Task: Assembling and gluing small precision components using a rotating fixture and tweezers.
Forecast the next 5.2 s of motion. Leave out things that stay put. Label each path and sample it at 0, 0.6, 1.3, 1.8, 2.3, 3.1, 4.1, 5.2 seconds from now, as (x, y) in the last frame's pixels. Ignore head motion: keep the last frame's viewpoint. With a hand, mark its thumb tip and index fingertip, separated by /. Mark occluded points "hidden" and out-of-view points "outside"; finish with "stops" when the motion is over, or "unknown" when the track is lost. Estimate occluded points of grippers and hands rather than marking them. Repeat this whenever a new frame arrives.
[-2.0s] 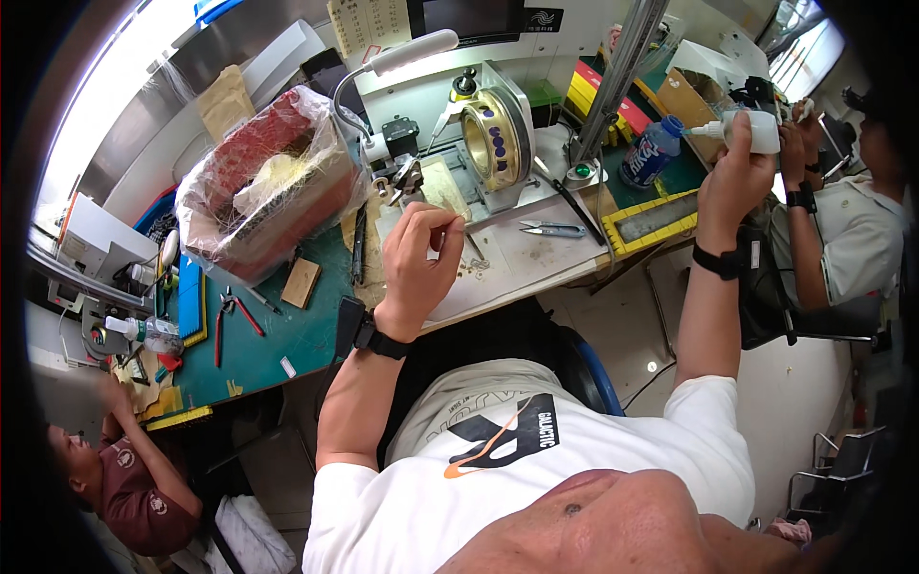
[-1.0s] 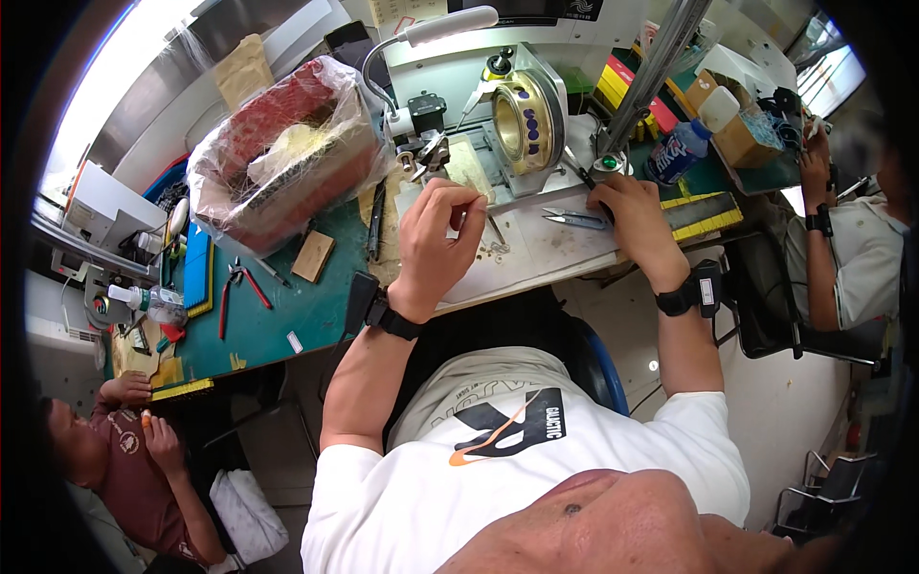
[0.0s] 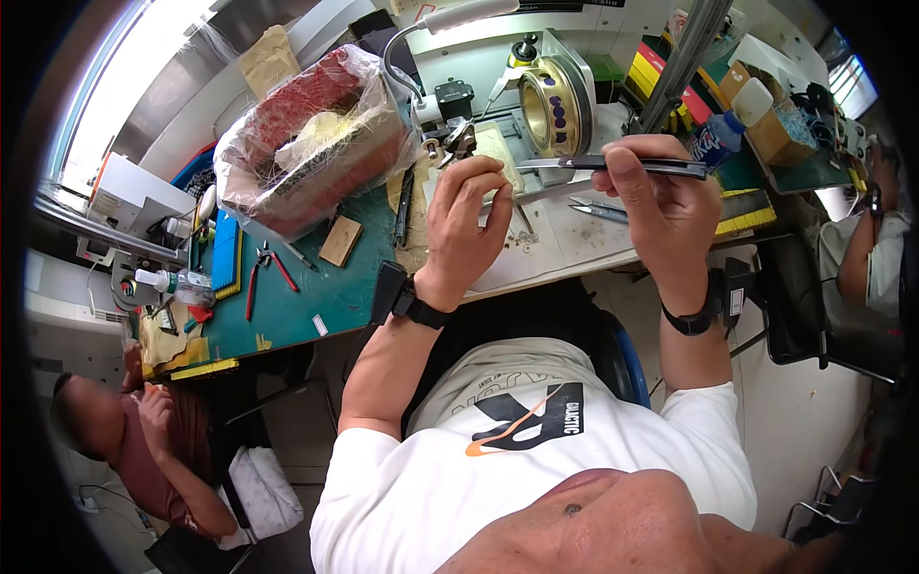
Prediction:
black tweezers: (610, 164) (562, 180) (632, 186) (617, 189) stops
tiny wire-wound ring core: (510, 182) (515, 181) (502, 172) (503, 171) (540, 166) (603, 156) (561, 175) (536, 201)
left hand: (506, 187)/(504, 179) (511, 191)/(514, 183) (500, 174)/(493, 170) (498, 173)/(493, 168) (534, 171)/(530, 164) (610, 168)/(605, 143) (551, 165)/(555, 177) (532, 206)/(526, 203)
right hand: (607, 158)/(608, 151) (527, 184)/(542, 172) (637, 191)/(638, 184) (672, 116)/(657, 118) (643, 158)/(663, 137) (612, 155)/(616, 146) unknown

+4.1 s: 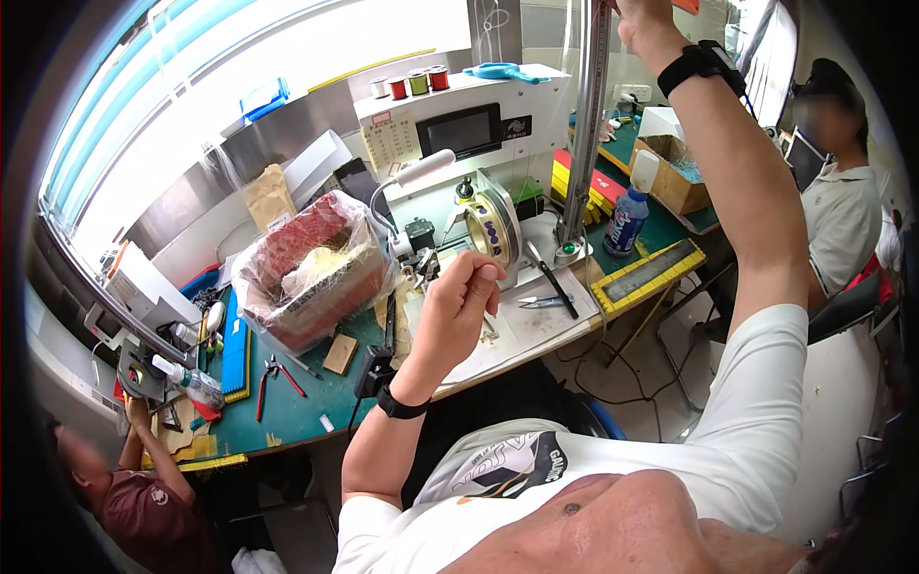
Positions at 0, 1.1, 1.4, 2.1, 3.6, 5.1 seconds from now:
tiny wire-wound ring core: (501, 276) (490, 301) hidden hidden hidden hidden
tiny ring core: hidden hidden hidden (480, 337) (468, 290) (433, 249)
left hand: (492, 269)/(498, 278) (487, 305)/(483, 304) (516, 359)/(516, 365) (472, 335)/(474, 330) (466, 290)/(455, 286) (429, 248)/(424, 245)
right hand: outside (584, 201)/(580, 203) (590, 245)/(591, 239) (510, 349)/(496, 335) (492, 301)/(495, 307) (436, 247)/(437, 257)

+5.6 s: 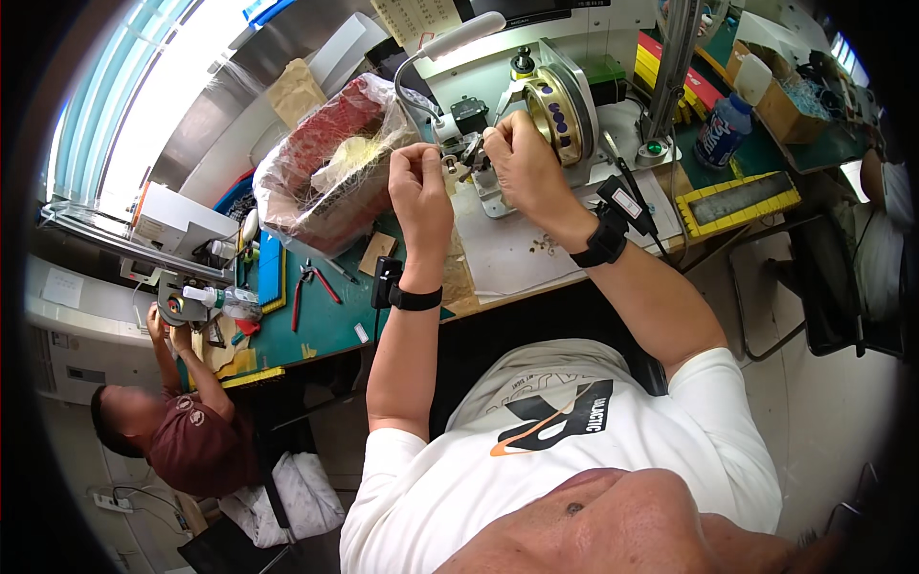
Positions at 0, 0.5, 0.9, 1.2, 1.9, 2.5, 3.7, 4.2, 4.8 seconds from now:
thin brass rod: (547, 224) (547, 224) (547, 224) (547, 224) (547, 224) (547, 224) (547, 224) (545, 208) (537, 197)
tiny ring core: (476, 151) (470, 166) (464, 167) (467, 165) hidden hidden hidden hidden hidden
left hand: (430, 146)/(435, 147) (464, 165)/(471, 163) (458, 163)/(469, 182) (465, 160)/(464, 168) (516, 166)/(503, 161) (524, 163)/(539, 153) (440, 119)/(449, 125) (439, 153)/(435, 151) (440, 148)/(451, 117)
right hand: (483, 129)/(494, 140) (495, 139)/(494, 148) (488, 132)/(495, 143) (490, 131)/(495, 142) (647, 136)/(630, 144) (591, 160)/(598, 147) (610, 116)/(610, 100) (545, 214)/(559, 207) (548, 203)/(560, 213)

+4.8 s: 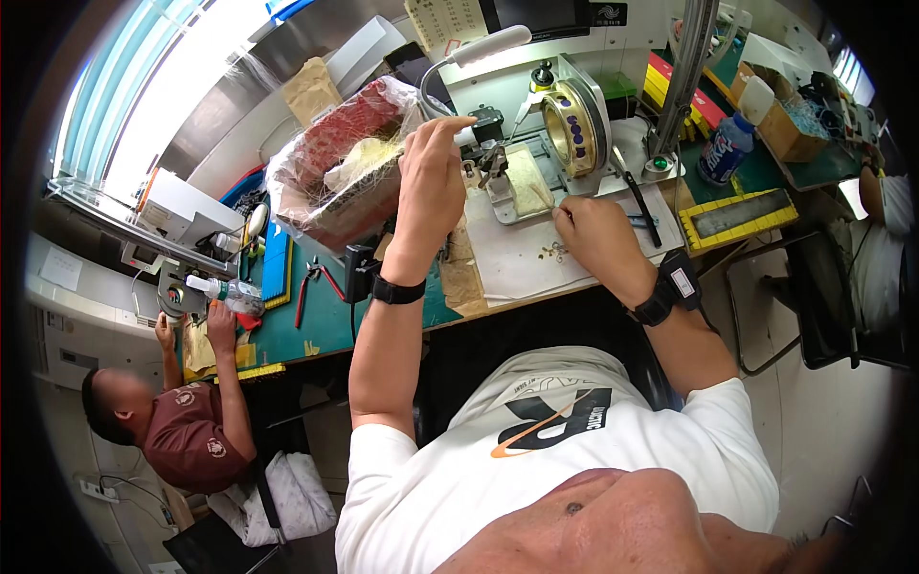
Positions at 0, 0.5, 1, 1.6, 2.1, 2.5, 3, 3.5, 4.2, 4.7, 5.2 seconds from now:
gray thread snips: (639, 221) (639, 221) (639, 221) (639, 221) (639, 221) (639, 221) (532, 213) (602, 184) (621, 214) (616, 210) (609, 207)
left hand: (457, 152)/(470, 123) (479, 127)/(479, 127) (493, 127)/(500, 124) (505, 158)/(503, 152) (508, 157)/(510, 151) (506, 155)/(510, 149) (511, 155)/(509, 151) (517, 157)/(514, 152) (522, 175)/(515, 156) stops
right hand: (558, 212)/(568, 223) (563, 208)/(570, 214) (553, 212)/(562, 215) (660, 189)/(667, 159) (650, 199)/(654, 175) (646, 213)/(643, 195) (634, 224)/(636, 208) (680, 197)/(682, 193) (691, 206)/(693, 203) stops

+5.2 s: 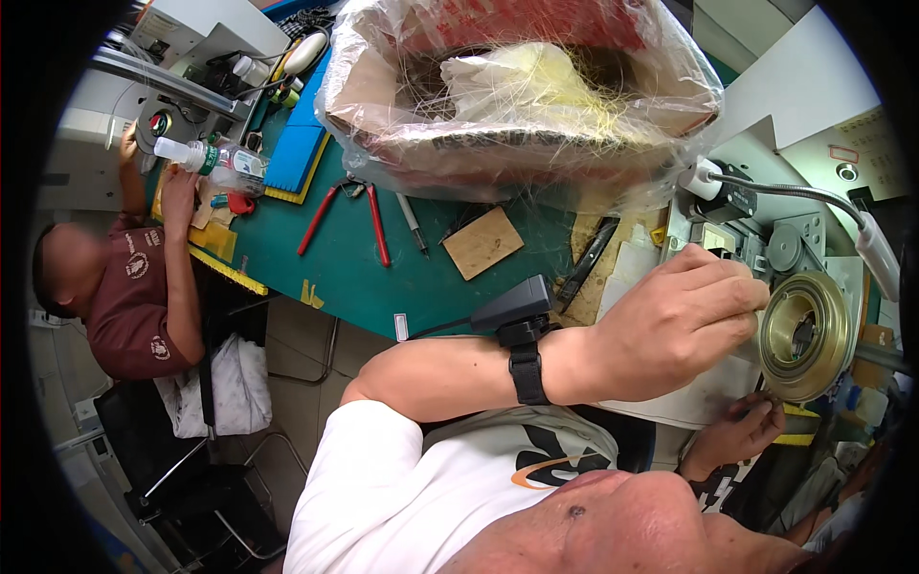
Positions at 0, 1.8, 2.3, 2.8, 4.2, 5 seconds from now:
gray thread snips: (744, 409) (714, 368) (723, 350) (721, 348) (737, 431) (737, 431)
tiny ring core: hidden (728, 265) (722, 277) (716, 249) (660, 215) (707, 342)
left hand: (730, 339)/(748, 324) (719, 252)/(728, 253) (722, 267)/(718, 269) (718, 233)/(715, 234) (656, 205)/(653, 231) (703, 335)/(708, 337)
right hand: (768, 403)/(772, 395) (732, 333)/(683, 333) (735, 299)/(696, 316) (722, 310)/(687, 317) (742, 257)/(729, 254) (744, 363)/(721, 349)

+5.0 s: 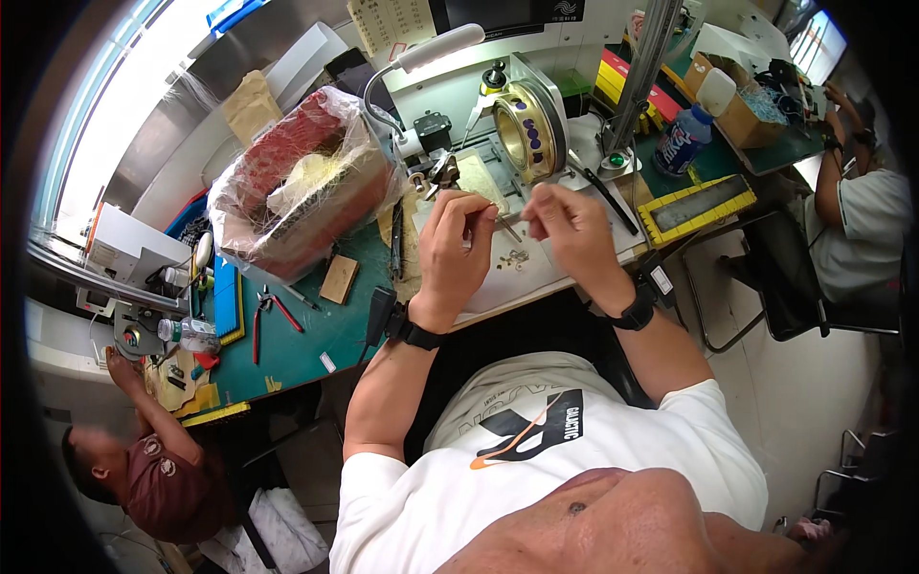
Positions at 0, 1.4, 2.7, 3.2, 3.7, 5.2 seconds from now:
white glue bottle: (715, 92) (594, 207) (740, 74) (714, 92) (714, 92) (597, 200)
right hand: (533, 191)/(529, 207) (571, 216)/(600, 188) (721, 66)/(730, 69) (639, 178)/(625, 164) (629, 206)/(611, 199) (583, 208)/(610, 177)

